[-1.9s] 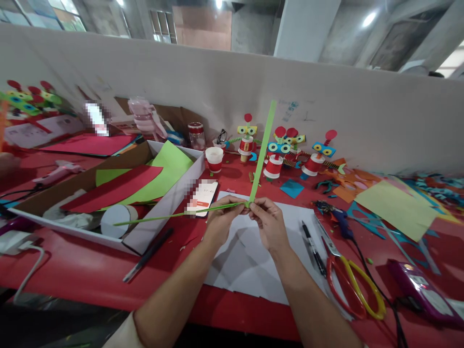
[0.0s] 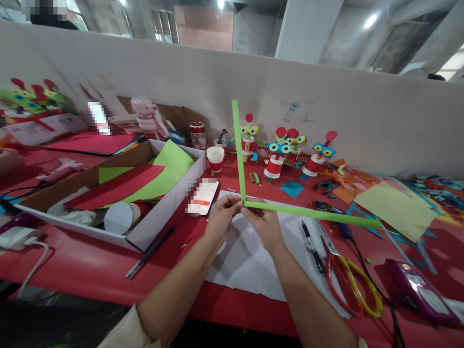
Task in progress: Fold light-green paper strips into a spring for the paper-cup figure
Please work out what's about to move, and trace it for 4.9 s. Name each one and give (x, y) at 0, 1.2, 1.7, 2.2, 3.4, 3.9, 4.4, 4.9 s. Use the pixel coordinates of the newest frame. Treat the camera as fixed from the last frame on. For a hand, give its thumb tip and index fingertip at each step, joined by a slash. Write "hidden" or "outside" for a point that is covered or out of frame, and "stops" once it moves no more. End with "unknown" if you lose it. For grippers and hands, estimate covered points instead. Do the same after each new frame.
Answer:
left hand: (247, 203)/(240, 201) (246, 206)/(245, 201) (247, 203)/(244, 211) (249, 205)/(248, 210) (248, 203)/(244, 205) (253, 205)/(249, 210) (248, 202)/(245, 209) (249, 203)/(244, 205)
right hand: (244, 208)/(243, 204) (249, 203)/(252, 204) (249, 205)/(249, 204) (250, 202)/(249, 204) (249, 204)/(248, 206) (251, 203)/(252, 209) (253, 201)/(250, 207) (247, 206)/(249, 216)

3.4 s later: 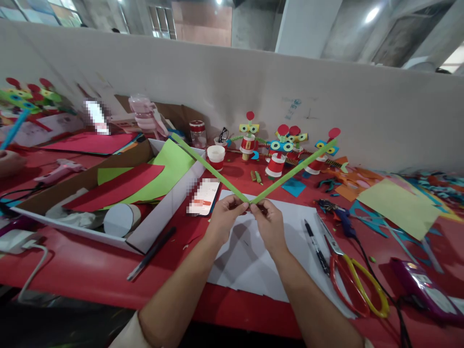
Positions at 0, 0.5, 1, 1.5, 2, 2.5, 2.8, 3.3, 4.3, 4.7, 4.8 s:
left hand: (251, 203)/(247, 205) (256, 205)/(252, 210) (251, 202)/(248, 209) (252, 204)/(246, 205) (246, 200)/(244, 198) (248, 203)/(243, 201) (248, 201)/(244, 202) (251, 205)/(246, 203) (248, 204)/(244, 200) (251, 204)/(244, 195) (251, 205)/(244, 195)
right hand: (252, 204)/(250, 206) (254, 203)/(255, 209) (256, 201)/(253, 207) (250, 206)/(252, 216) (250, 206)/(253, 217) (248, 206)/(251, 216) (248, 205)/(247, 214) (250, 204)/(249, 206) (248, 205)/(246, 202) (253, 202)/(251, 202) (253, 202)/(251, 202)

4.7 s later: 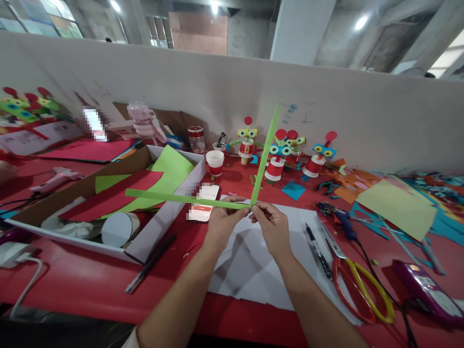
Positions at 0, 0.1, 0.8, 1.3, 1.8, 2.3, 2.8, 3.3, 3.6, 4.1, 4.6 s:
left hand: (251, 209)/(244, 200) (252, 210)/(244, 200) (249, 213)/(244, 206) (251, 214)/(247, 207) (249, 210)/(244, 204) (249, 209)/(243, 211) (249, 209)/(244, 208) (250, 208)/(246, 207) (251, 209)/(245, 208) (252, 209)/(247, 214) (252, 207)/(250, 211)

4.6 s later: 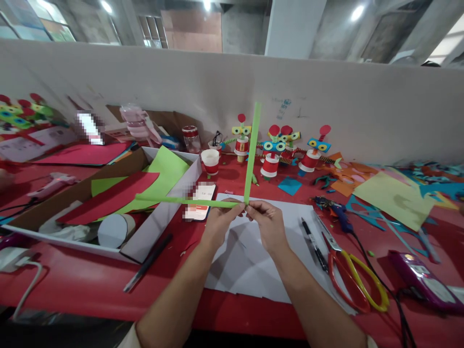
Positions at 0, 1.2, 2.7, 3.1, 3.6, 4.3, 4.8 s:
right hand: (246, 208)/(246, 207) (241, 210)/(243, 198) (249, 204)/(248, 203) (245, 206)/(244, 206) (243, 208)/(241, 203) (245, 204)/(244, 206) (245, 207)/(245, 209)

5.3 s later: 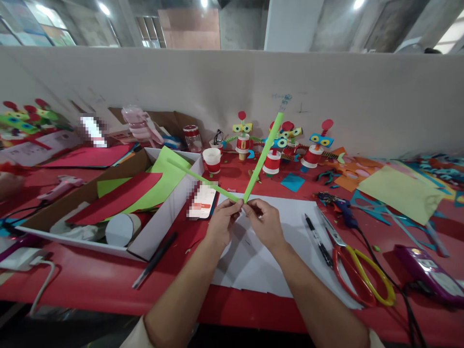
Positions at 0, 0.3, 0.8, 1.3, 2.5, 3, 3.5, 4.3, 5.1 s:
right hand: (244, 206)/(244, 211) (246, 206)/(246, 213) (246, 208)/(246, 216) (244, 208)/(247, 216) (252, 202)/(252, 202) (250, 203)/(250, 204) (249, 205)/(247, 201) (250, 202)/(249, 199) (250, 203)/(248, 204)

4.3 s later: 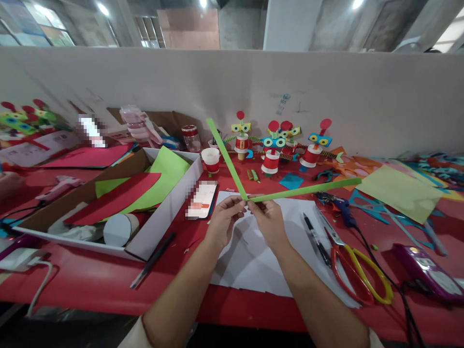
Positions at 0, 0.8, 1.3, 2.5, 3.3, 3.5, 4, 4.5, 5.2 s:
joined light-green paper strips: (247, 200) (246, 202) (241, 201) (247, 202) (248, 201) (250, 200) (263, 194) (249, 201) (243, 200)
left hand: (247, 203)/(244, 202) (250, 205)/(246, 207) (245, 204)/(239, 202) (246, 206)/(240, 204) (242, 199)/(239, 199) (232, 193)/(228, 194) (183, 180)/(188, 184) (253, 208)/(253, 202) (244, 202)/(240, 199)
right hand: (248, 201)/(248, 199) (248, 203)/(247, 204) (242, 208)/(242, 201) (247, 203)/(247, 204) (248, 203)/(249, 203) (250, 202)/(251, 203) (261, 194)/(266, 196) (248, 202)/(248, 200) (243, 206)/(243, 199)

